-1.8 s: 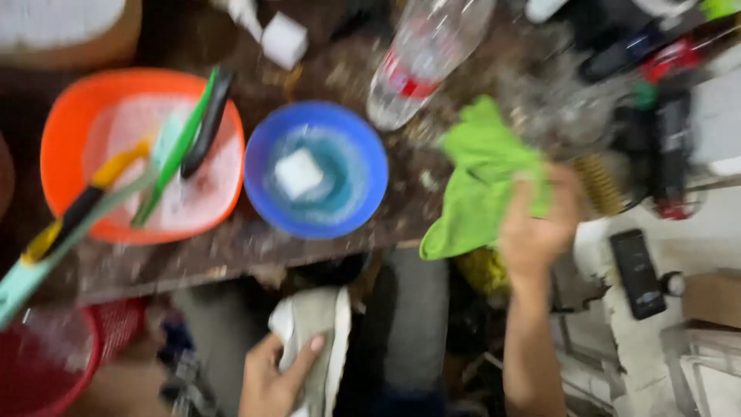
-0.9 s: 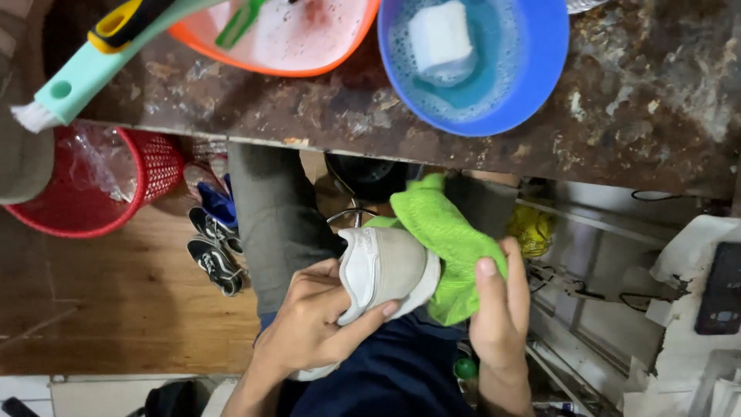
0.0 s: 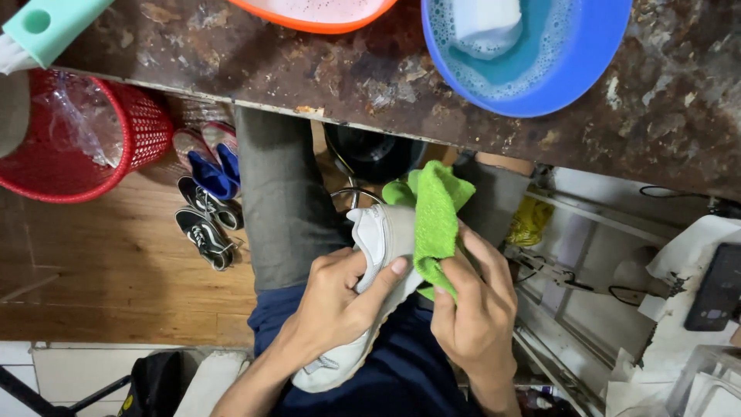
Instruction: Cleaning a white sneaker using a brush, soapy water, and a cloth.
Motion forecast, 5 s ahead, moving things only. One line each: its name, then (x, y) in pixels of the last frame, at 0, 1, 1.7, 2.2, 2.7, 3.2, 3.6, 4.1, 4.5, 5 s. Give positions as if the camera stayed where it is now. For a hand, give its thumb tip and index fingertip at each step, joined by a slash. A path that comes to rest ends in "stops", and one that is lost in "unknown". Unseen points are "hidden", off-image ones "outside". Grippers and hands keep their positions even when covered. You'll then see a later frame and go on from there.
white sneaker with white N logo: (373, 284) (367, 283) (365, 279) (363, 275) (356, 276) (355, 268) (351, 277) (356, 276) (359, 280) (353, 274)
green cloth: (433, 220) (406, 209) (390, 209) (392, 187) (401, 228) (408, 299) (394, 235) (386, 313) (419, 233) (393, 295)
left hand: (398, 268)/(385, 285) (395, 272)/(387, 283) (390, 285)/(376, 309) (388, 271)/(374, 295) (377, 263)/(367, 284) (362, 254)/(360, 270) (380, 257)/(359, 301) (364, 263)/(359, 278) (379, 281)/(369, 300) (365, 256)/(355, 278)
right hand: (437, 278)/(443, 261) (421, 258)/(455, 207) (426, 243)/(423, 196) (419, 243)/(416, 209) (408, 273)/(406, 254) (437, 327)/(434, 303) (408, 258)/(411, 253) (396, 352)/(389, 344) (434, 266)/(434, 231) (396, 340)/(385, 314)

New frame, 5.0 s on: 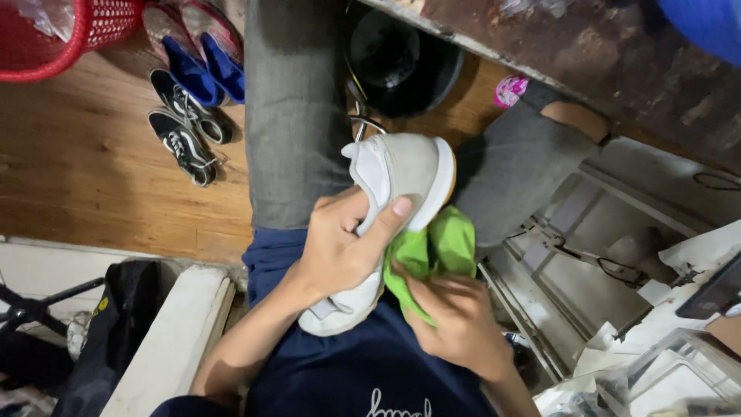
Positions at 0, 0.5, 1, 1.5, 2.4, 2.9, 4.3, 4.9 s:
white sneaker with white N logo: (384, 226) (390, 218) (391, 218) (377, 227) (423, 194) (372, 180) (333, 154) (333, 152)
green cloth: (431, 255) (448, 236) (506, 304) outside outside stops
left hand: (402, 207)/(385, 231) (409, 198)/(395, 226) (392, 184)/(381, 215) (362, 183)/(365, 216) (414, 278)/(344, 137) (379, 275)/(394, 195) (332, 206)/(361, 155) (330, 214)/(364, 156)
right hand: (410, 298)/(403, 271) (417, 250)/(423, 227) (543, 337)/(526, 293) outside (424, 285)/(453, 153) (380, 288)/(414, 152) unknown

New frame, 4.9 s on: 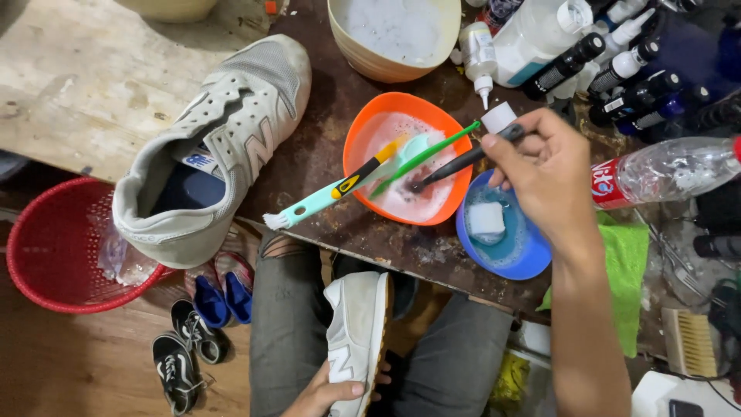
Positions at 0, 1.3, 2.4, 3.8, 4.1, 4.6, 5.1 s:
white sneaker with white N logo: (354, 345) (364, 339) (363, 344) (378, 329) (386, 342) (412, 351) (432, 369)
black brush: (465, 159) (481, 163) (604, 251) hidden (503, 380) (493, 379) (513, 406)
left hand: (355, 390)/(372, 347) (363, 388)/(380, 344) (365, 377)/(370, 343) (380, 365)/(388, 340) (385, 395)/(397, 358) (397, 410)/(406, 362) outside/(424, 367)
right hand: (489, 145)/(502, 137) (529, 152)/(534, 148) (648, 253)/(669, 255) (689, 387)/(680, 356) (552, 371)/(542, 358) (525, 375)/(516, 367) (479, 399)/(515, 390)

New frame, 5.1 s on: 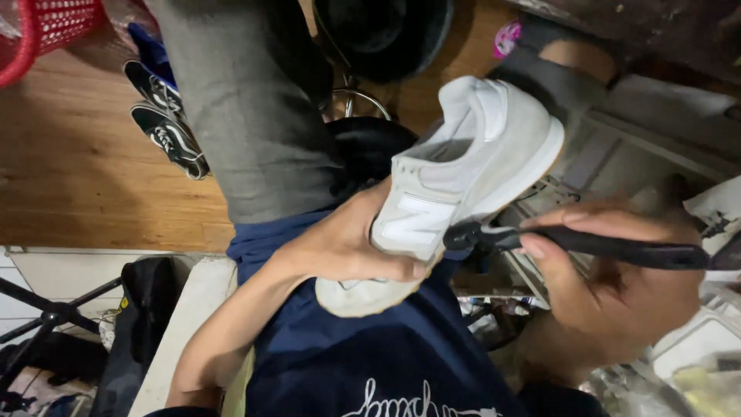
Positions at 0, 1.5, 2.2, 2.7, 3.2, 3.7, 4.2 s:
white sneaker with white N logo: (446, 191) (450, 210) (450, 210) (448, 210) (449, 206) stops
black brush: (579, 243) (550, 236) (577, 261) (564, 245) (501, 267) (511, 287) (567, 265)
left hand: (405, 274)/(435, 187) (426, 255)/(434, 208) (427, 253)/(437, 208) (426, 254)/(437, 202) stops
right hand: (520, 234)/(594, 228) (524, 239)/(540, 230) (548, 244)/(582, 244) (542, 242)/(578, 230) (488, 264)/(508, 248) (496, 284)/(521, 266) (568, 256)/(595, 246)

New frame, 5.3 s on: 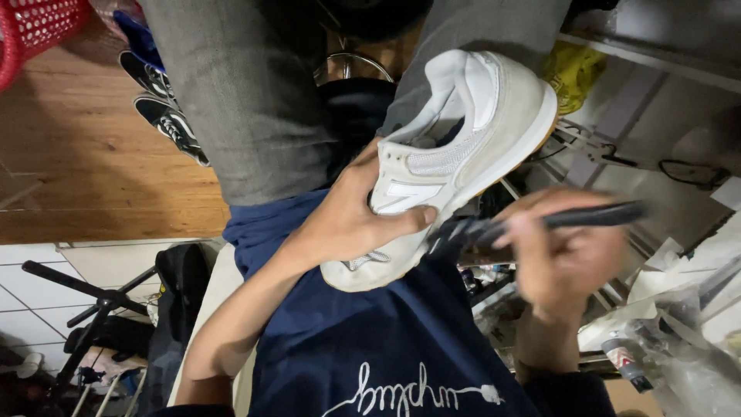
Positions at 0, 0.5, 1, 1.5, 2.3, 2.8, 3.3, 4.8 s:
black brush: (535, 222) (521, 224) (559, 239) (599, 218) (573, 194) (538, 218) (566, 217) (558, 211)
left hand: (425, 221)/(432, 166) (422, 220)/(429, 162) (421, 220)/(429, 166) (423, 219)/(426, 166) (417, 216)/(398, 147) (413, 216)/(415, 149) (419, 226)/(408, 153) (414, 222)/(404, 164)
right hand: (518, 214)/(540, 206) (494, 219)/(527, 203) (522, 231)/(552, 223) (573, 188)/(630, 196) (542, 185)/(565, 175) (503, 214)/(532, 195) (533, 203)/(577, 193) (514, 202)/(549, 182)

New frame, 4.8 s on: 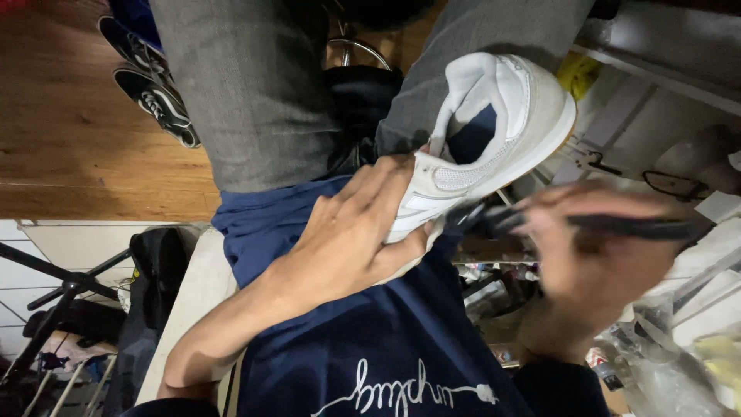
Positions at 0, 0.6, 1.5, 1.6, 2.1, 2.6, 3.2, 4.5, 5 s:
black brush: (579, 224) (602, 234) (618, 229) (591, 243) (639, 238) (646, 217) (648, 201) (542, 250) (575, 217)
left hand: (426, 226)/(418, 164) (423, 226)/(418, 162) (423, 225)/(416, 160) (424, 225)/(417, 160) (422, 228)/(417, 158) (418, 228)/(411, 166) (413, 231)/(412, 163) (402, 254)/(415, 164) (400, 253)/(417, 167)
right hand: (533, 210)/(572, 192) (561, 210)/(616, 215) (611, 220)/(674, 225) (553, 236)/(597, 233) (627, 230)/(682, 227) (635, 195)/(709, 204) (662, 193)/(730, 195) (530, 252)/(570, 233) (563, 209)/(602, 194)

